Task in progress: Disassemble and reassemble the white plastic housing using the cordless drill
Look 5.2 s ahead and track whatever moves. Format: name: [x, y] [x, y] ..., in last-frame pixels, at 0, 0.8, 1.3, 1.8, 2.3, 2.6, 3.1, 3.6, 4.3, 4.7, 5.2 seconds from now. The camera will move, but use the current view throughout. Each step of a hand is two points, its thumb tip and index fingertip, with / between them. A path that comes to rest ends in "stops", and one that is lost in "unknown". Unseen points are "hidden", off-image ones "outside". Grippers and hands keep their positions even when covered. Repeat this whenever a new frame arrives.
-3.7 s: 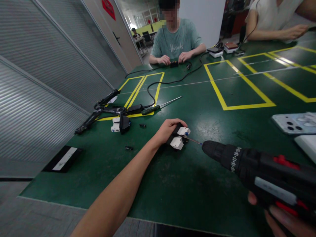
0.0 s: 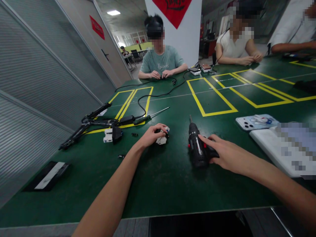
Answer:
white plastic housing with black base: [162, 136] [167, 139] [171, 141] stops
left hand: [166, 135]/[167, 134] [172, 137]/[172, 134] [174, 136]/[175, 136] [175, 135]/[176, 137] [174, 139]/[175, 137] [174, 139]/[176, 137] [174, 139]/[177, 136] [174, 138]/[176, 137] [174, 139]/[176, 138] [173, 139]/[175, 137] [175, 137]/[174, 136]
right hand: [213, 159]/[199, 136] [175, 140]/[173, 136] [178, 139]/[176, 138] [179, 139]/[178, 138] [178, 138]/[176, 136] [178, 138]/[176, 137] [179, 138]/[174, 135] [179, 138]/[175, 136] [180, 136]/[176, 133] [182, 133]/[176, 132] [181, 133]/[175, 133]

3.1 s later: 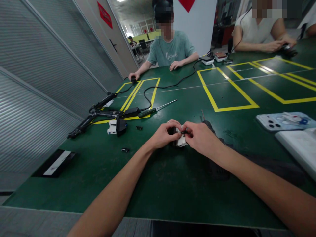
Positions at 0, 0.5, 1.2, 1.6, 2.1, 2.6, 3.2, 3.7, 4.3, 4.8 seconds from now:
white plastic housing with black base: [180, 138] [180, 138] [180, 138] [180, 138] [179, 138] [179, 138] [179, 139] [175, 139] stops
small black screw clip: [184, 132] [184, 132] [186, 130] [186, 128] [185, 129] [184, 129] [185, 128] [186, 125] [185, 126] [176, 124]
left hand: [181, 135]/[184, 132] [181, 135]/[183, 133] [181, 135]/[183, 134] [180, 135]/[182, 133] [183, 133]/[182, 132] [183, 133]/[182, 130] [181, 130]/[183, 129] [176, 132]/[180, 126] [176, 128]/[179, 127] [181, 129]/[182, 128]
right hand: [187, 134]/[181, 131] [187, 135]/[182, 132] [188, 133]/[184, 128] [190, 129]/[184, 128] [189, 129]/[182, 128] [188, 130]/[181, 129] [190, 129]/[183, 130] [190, 127]/[183, 124] [190, 128]/[183, 127] [186, 129]/[181, 128]

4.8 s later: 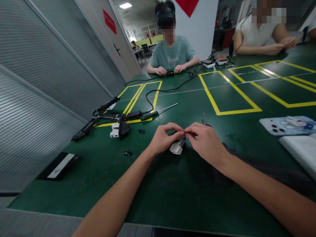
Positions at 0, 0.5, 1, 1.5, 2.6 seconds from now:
white plastic housing with black base: [177, 145] [184, 146] [182, 144] [182, 145] [185, 151]
small black screw clip: [179, 129] [170, 127] [161, 125] [135, 142] [135, 144]
left hand: [183, 133]/[184, 132] [187, 130]/[186, 131] [160, 127]/[161, 125] [137, 139]/[137, 140] [178, 141]/[186, 135]
right hand: [188, 133]/[183, 133] [196, 137]/[189, 130] [194, 137]/[188, 131] [193, 137]/[188, 136] [183, 137]/[181, 130]

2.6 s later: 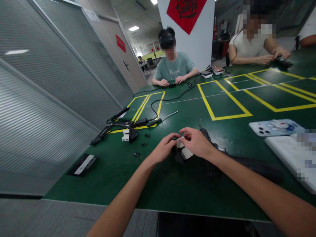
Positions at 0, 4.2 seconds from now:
white plastic housing with black base: [183, 150] [112, 142]
left hand: [177, 141]/[183, 137] [120, 135]/[119, 137]
right hand: [181, 138]/[179, 132] [116, 149]/[123, 142]

